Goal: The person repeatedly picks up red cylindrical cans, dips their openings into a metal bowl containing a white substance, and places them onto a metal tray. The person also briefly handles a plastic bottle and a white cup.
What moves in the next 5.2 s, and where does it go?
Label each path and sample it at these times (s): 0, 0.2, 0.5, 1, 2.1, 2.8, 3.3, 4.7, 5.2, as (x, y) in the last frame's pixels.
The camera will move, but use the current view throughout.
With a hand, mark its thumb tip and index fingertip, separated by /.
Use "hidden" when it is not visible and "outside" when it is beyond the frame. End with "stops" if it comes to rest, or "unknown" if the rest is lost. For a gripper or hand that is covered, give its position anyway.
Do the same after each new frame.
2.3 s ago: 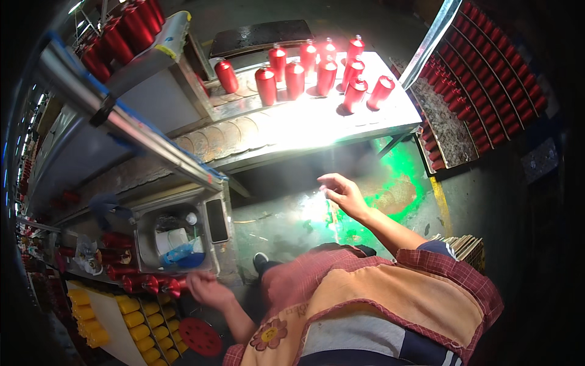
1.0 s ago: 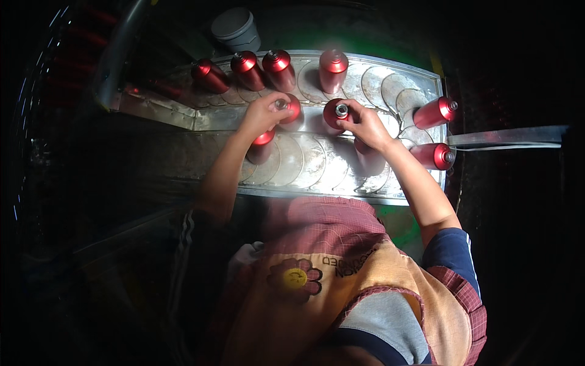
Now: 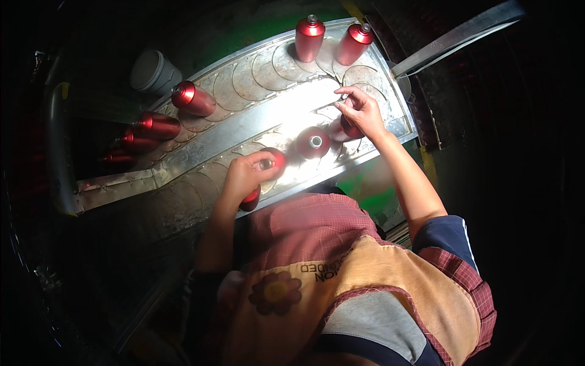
red metal can: (270, 163) (277, 149) (277, 149) (277, 149) hidden hidden hidden hidden hidden
red metal can: (348, 124) (353, 116) (367, 89) (367, 89) hidden hidden hidden hidden hidden
left hand: (274, 172)/(273, 160) (272, 163)/(269, 142) (288, 135)/(287, 124) (482, 119)/(478, 126) (435, 8)/(437, 15) outside outside outside (443, 0)/(451, 5)
right hand: (335, 111)/(335, 97) (356, 99)/(358, 84) (462, 125)/(466, 115) (505, 124)/(507, 117) (494, 59)/(493, 56) outside outside outside outside/(452, 3)

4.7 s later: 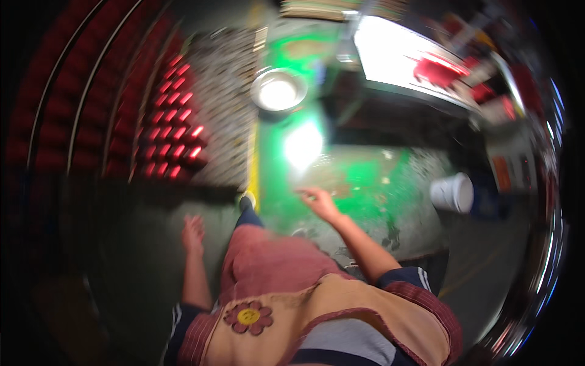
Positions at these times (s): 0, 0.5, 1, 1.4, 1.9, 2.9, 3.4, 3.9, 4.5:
red metal can: (196, 154) (196, 154) (192, 160) (226, 143) (262, 67) (345, 63) (439, 63) (462, 77) (462, 77)
red metal can: (197, 133) (197, 133) (193, 134) (254, 92) (299, 60) (428, 71) (449, 71) (473, 79) hidden
left hand: (187, 215)/(198, 215) (207, 170)/(199, 159) (206, 162)/(199, 157) (217, 144)/(213, 140) (257, 63)/(269, 59) (343, 46)/(342, 45) (438, 75)/(440, 68) (406, 83)/(404, 82) (234, 152)/(225, 150)
right hand: (301, 199)/(296, 191) (221, 155)/(209, 144) (202, 147)/(193, 143) (259, 90)/(256, 89) (294, 61)/(291, 61) (431, 74)/(432, 71) (438, 72)/(441, 66) (445, 97)/(446, 92) (307, 85)/(294, 77)

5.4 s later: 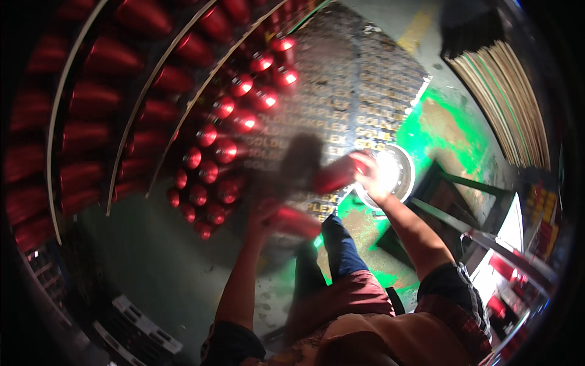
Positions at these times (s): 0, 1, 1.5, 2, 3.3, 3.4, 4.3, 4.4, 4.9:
red metal can: (292, 222) (401, 215) (375, 264) (430, 301) (484, 316) (484, 316) hidden hidden hidden
red metal can: (340, 173) (485, 230) (459, 321) (479, 341) (488, 337) (489, 336) hidden hidden hidden
red metal can: (205, 229) (205, 229) (205, 229) (205, 229) (205, 229) (205, 229) (205, 229) (205, 229) (227, 248)
red metal can: (229, 190) (229, 190) (229, 190) (229, 190) (229, 190) (229, 190) (229, 190) (229, 190) (259, 208)
left hand: (282, 222)/(279, 205) (401, 192)/(417, 195) (377, 239)/(392, 240) (457, 286)/(456, 276) (419, 313)/(421, 307) (392, 316)/(395, 309) (248, 254)/(232, 250) (238, 241)/(222, 238) (236, 240)/(227, 235)
right hand: (351, 173)/(349, 157) (468, 212)/(464, 208) (468, 305)/(465, 297) (479, 338)/(482, 337) (474, 332)/(479, 330) (467, 331)/(471, 329) (283, 227)/(262, 221) (263, 217)/(244, 213) (271, 213)/(259, 206)

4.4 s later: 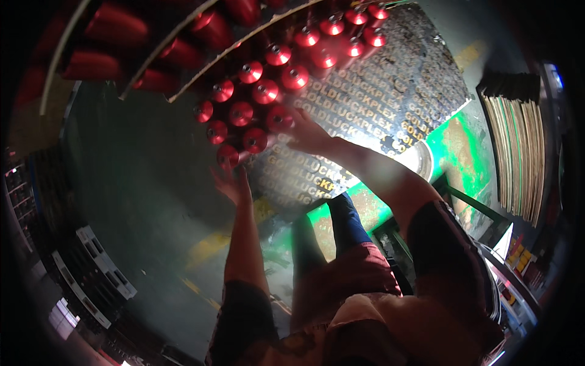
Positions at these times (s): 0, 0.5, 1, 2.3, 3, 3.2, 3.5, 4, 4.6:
red metal can: (228, 156) (240, 164) (361, 242) (411, 251) (471, 319) (468, 330) (468, 330) (468, 330) hidden
red metal can: (279, 119) (299, 125) (448, 228) (436, 318) (468, 313) (466, 325) (466, 331) hidden hidden
left hand: (242, 169)/(226, 158) (241, 166)/(233, 157) (330, 216)/(337, 189) (412, 215)/(413, 213) (461, 309)/(467, 309) (460, 314)/(466, 315) (436, 309)/(437, 304) (350, 297)/(349, 288) (223, 210)/(206, 193)
right hand: (290, 142)/(273, 129) (298, 142)/(290, 128) (471, 236)/(468, 216) (435, 328)/(436, 320) (466, 304)/(473, 304) (463, 319)/(469, 320) (447, 321)/(451, 320) (417, 301)/(418, 297) (281, 237)/(265, 224)

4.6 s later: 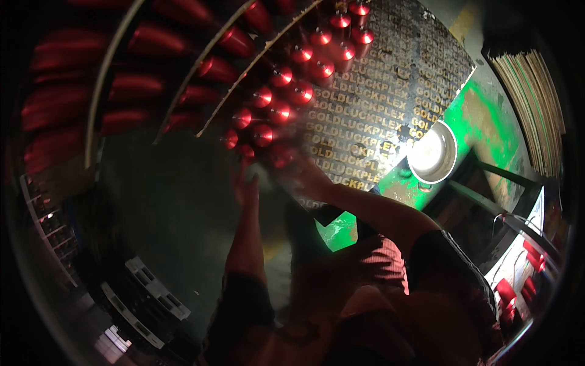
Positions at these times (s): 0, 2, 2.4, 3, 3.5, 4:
red metal can: (246, 153) (434, 158) (401, 98) stops
red metal can: (282, 157) (468, 186) (442, 126) (427, 106) stops
red metal can: (263, 135) (263, 135) (263, 135) (263, 135) (270, 131) (279, 130)
red metal can: (302, 93) (302, 93) (302, 93) (302, 93) (303, 92) (345, 117)
left hand: (255, 177)/(241, 163) (441, 141)/(450, 151) (404, 108)/(410, 97) (371, 119)/(376, 109) (284, 143)/(279, 131) (281, 130)/(278, 122)
right hand: (295, 189)/(279, 174) (463, 175)/(467, 171) (448, 134)/(457, 125) (424, 117)/(424, 102) (306, 109)/(294, 96) (336, 134)/(333, 118)

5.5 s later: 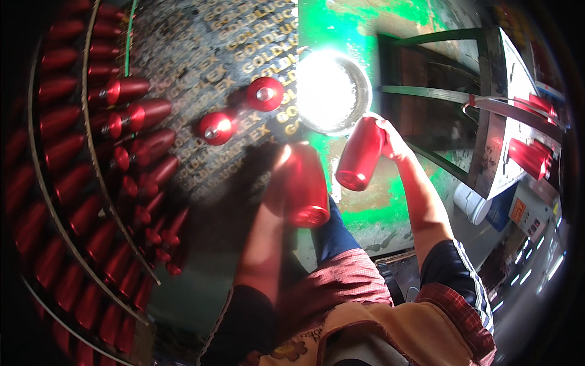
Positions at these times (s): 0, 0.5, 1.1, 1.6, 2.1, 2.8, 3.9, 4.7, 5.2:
red metal can: (304, 185) (215, 169) (219, 179) stops
red metal can: (361, 154) (281, 145) (273, 150) stops
red metal can: (170, 275) (170, 275) (170, 275) (175, 265) (218, 265) (349, 153) (220, 216) stops
red metal can: (167, 242) (167, 242) (167, 242) (198, 235) (341, 224) (389, 139) (281, 195) stops
red metal can: (164, 254) (164, 254) (164, 254) (164, 254) (164, 254) (164, 254) (164, 254) (166, 245) (210, 281)
red metal can: (153, 236) (153, 236) (153, 236) (153, 236) (153, 236) (153, 236) (153, 236) (151, 235) (209, 271)
left hand: (296, 155)/(305, 151) (235, 171)/(227, 165) (183, 262)/(171, 262) (176, 261)/(170, 260) (201, 264)/(197, 257) (351, 124)/(359, 124) (237, 211)/(229, 206) (177, 239)/(167, 240) (199, 284)/(192, 277)
right hand: (374, 122)/(362, 119) (281, 159)/(269, 147) (192, 247)/(172, 249) (213, 244)/(197, 244) (356, 208)/(351, 192) (384, 116)/(366, 115) (282, 209)/(267, 207) (168, 234)/(156, 237) (234, 268)/(221, 259)

